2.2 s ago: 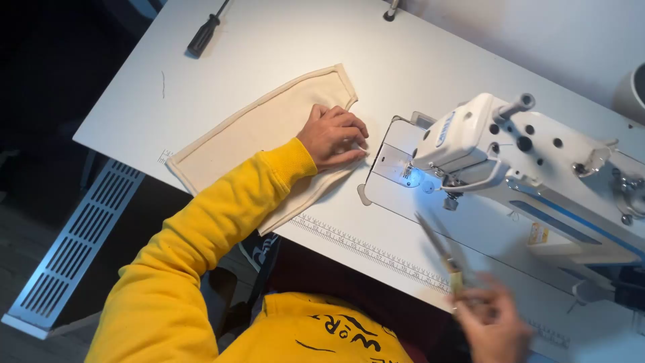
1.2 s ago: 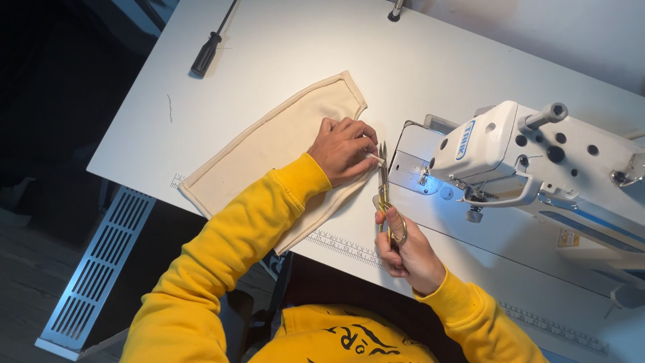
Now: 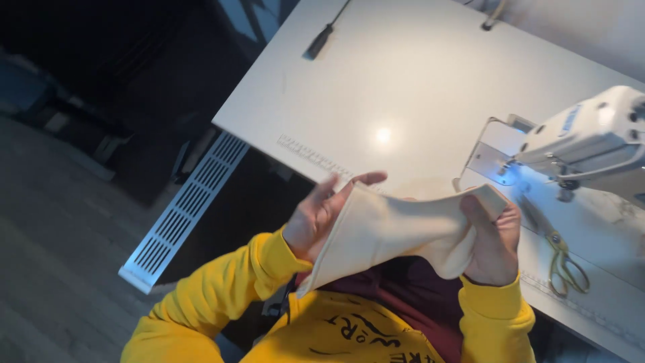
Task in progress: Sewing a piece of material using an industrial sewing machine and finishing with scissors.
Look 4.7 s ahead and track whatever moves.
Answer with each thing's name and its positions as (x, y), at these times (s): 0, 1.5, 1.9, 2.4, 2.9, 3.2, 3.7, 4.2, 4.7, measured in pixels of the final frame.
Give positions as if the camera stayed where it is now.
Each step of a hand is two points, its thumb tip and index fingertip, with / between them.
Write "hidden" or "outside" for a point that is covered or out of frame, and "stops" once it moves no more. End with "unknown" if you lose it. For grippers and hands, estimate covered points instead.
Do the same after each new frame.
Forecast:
cream fabric piece: (403, 230) (358, 157) (360, 185) (354, 184) (367, 236) (407, 232) (423, 248) (428, 253) (431, 260)
left hand: (335, 173)/(384, 174) (419, 195)/(439, 156) (303, 117)/(301, 92) (290, 186)/(277, 166) (265, 311)/(286, 289) (413, 196)/(398, 186) (459, 210)/(465, 195) (468, 214)/(466, 205) (472, 223)/(472, 214)
right hand: (463, 200)/(463, 208) (388, 224)/(429, 189) (443, 245)/(474, 218) (344, 152)/(342, 125) (408, 184)/(394, 183) (517, 210)/(493, 190) (485, 232)/(510, 208) (474, 238)/(491, 227) (475, 226)/(485, 222)

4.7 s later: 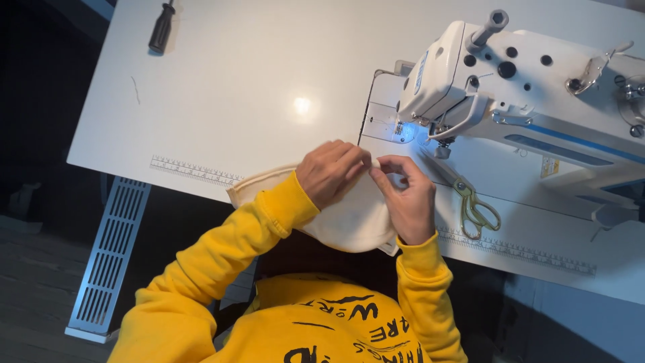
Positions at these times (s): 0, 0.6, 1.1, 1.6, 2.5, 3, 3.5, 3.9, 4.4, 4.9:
cream fabric piece: (343, 216) (345, 230) (352, 229) (351, 229) (328, 211) (308, 166) (313, 181) (314, 188) stops
left hand: (365, 169)/(362, 161) (365, 198)/(368, 188) (368, 194)/(375, 185) (365, 209)/(377, 172) (239, 170)/(223, 128) (372, 181)/(381, 159) (373, 159)/(386, 126) (380, 160)/(389, 122) (374, 174)/(387, 140) (375, 175)/(388, 141)
right hand: (371, 170)/(381, 163) (376, 197)/(380, 192) (390, 203)/(390, 178) (391, 194)/(392, 187) (429, 191)/(427, 187) (397, 148)/(400, 150) (390, 149)/(400, 149) (393, 139)/(401, 144) (391, 163)/(393, 146) (390, 162)/(394, 139)

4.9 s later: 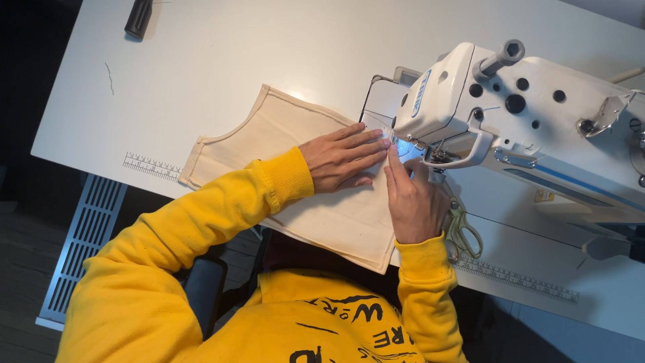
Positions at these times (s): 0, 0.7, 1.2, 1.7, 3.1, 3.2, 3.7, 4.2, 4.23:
cream fabric piece: (307, 197) (310, 195) (308, 170) stops
right hand: (386, 172)/(392, 149) (387, 176)/(392, 149) (388, 172)/(392, 154) (386, 175)/(388, 154) (389, 180)/(388, 157) (389, 176)/(393, 156) (386, 179)/(388, 166) stops

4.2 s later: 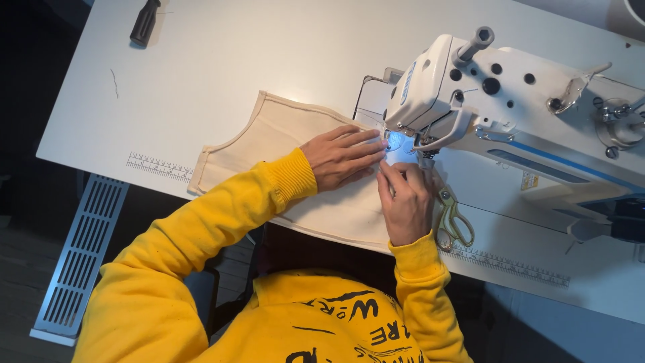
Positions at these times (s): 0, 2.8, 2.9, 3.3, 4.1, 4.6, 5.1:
left hand: (370, 175)/(383, 153) (379, 118)/(375, 114) (379, 117)/(375, 114) (380, 123)/(373, 115) (382, 126)/(364, 123) (395, 48)/(398, 43) (442, 28)/(442, 11)

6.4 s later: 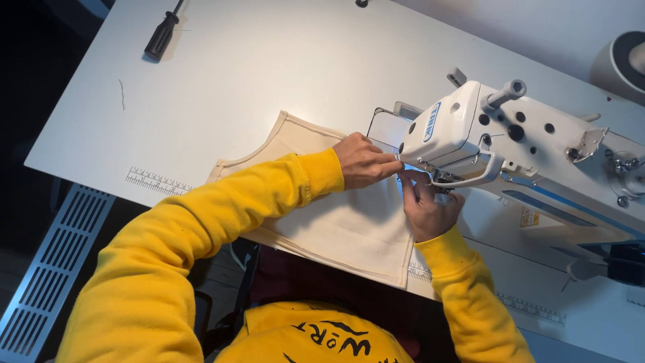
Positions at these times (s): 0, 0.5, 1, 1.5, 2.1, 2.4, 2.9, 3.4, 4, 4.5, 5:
left hand: (394, 169)/(392, 162) (396, 172)/(394, 164) (396, 173)/(399, 164) (395, 183)/(391, 173) (394, 187)/(390, 177) (394, 187)/(394, 177) (419, 203)/(443, 194) (424, 205)/(437, 191) (439, 197)/(435, 183) (433, 201)/(430, 190) (426, 208)/(425, 198)
right hand: (404, 177)/(406, 173) (400, 179)/(405, 173) (398, 182)/(404, 174) (396, 189)/(405, 185) (397, 190)/(402, 189) (402, 186)/(405, 189) (418, 202)/(422, 200) (434, 233)/(437, 224) (461, 233)/(465, 226) (459, 235)/(464, 223) (465, 234)/(471, 222)

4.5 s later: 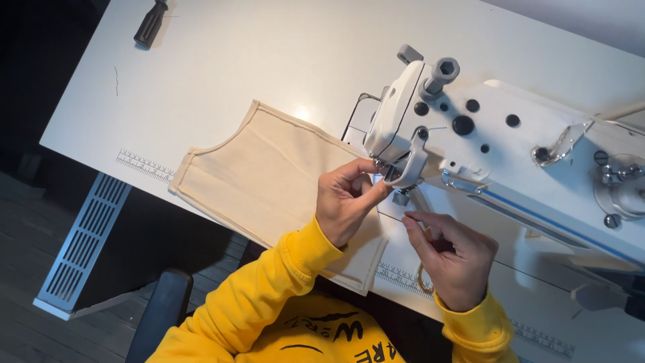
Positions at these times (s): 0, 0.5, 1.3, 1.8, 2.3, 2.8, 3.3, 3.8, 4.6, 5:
cream fabric piece: (277, 187) (277, 187) (277, 187) (277, 187) (277, 187) (277, 187) (277, 187) (277, 187) (293, 205) (306, 197)
left hand: (387, 185)/(386, 174) (381, 193)/(380, 182) (382, 193)/(380, 185) (390, 196)/(373, 176) (381, 180)/(373, 179) (367, 174)/(361, 168) (352, 174)/(352, 172) (351, 170)/(354, 168) (357, 160)/(363, 147) (370, 156)/(366, 150)
right hand: (407, 222)/(414, 210) (416, 222)/(422, 210) (414, 222)/(422, 213) (415, 226)/(423, 219) (412, 248)/(417, 239) (411, 247)/(415, 237) (407, 241)/(412, 232) (406, 240)/(412, 232) (386, 245)/(391, 234) (390, 244)/(399, 234)

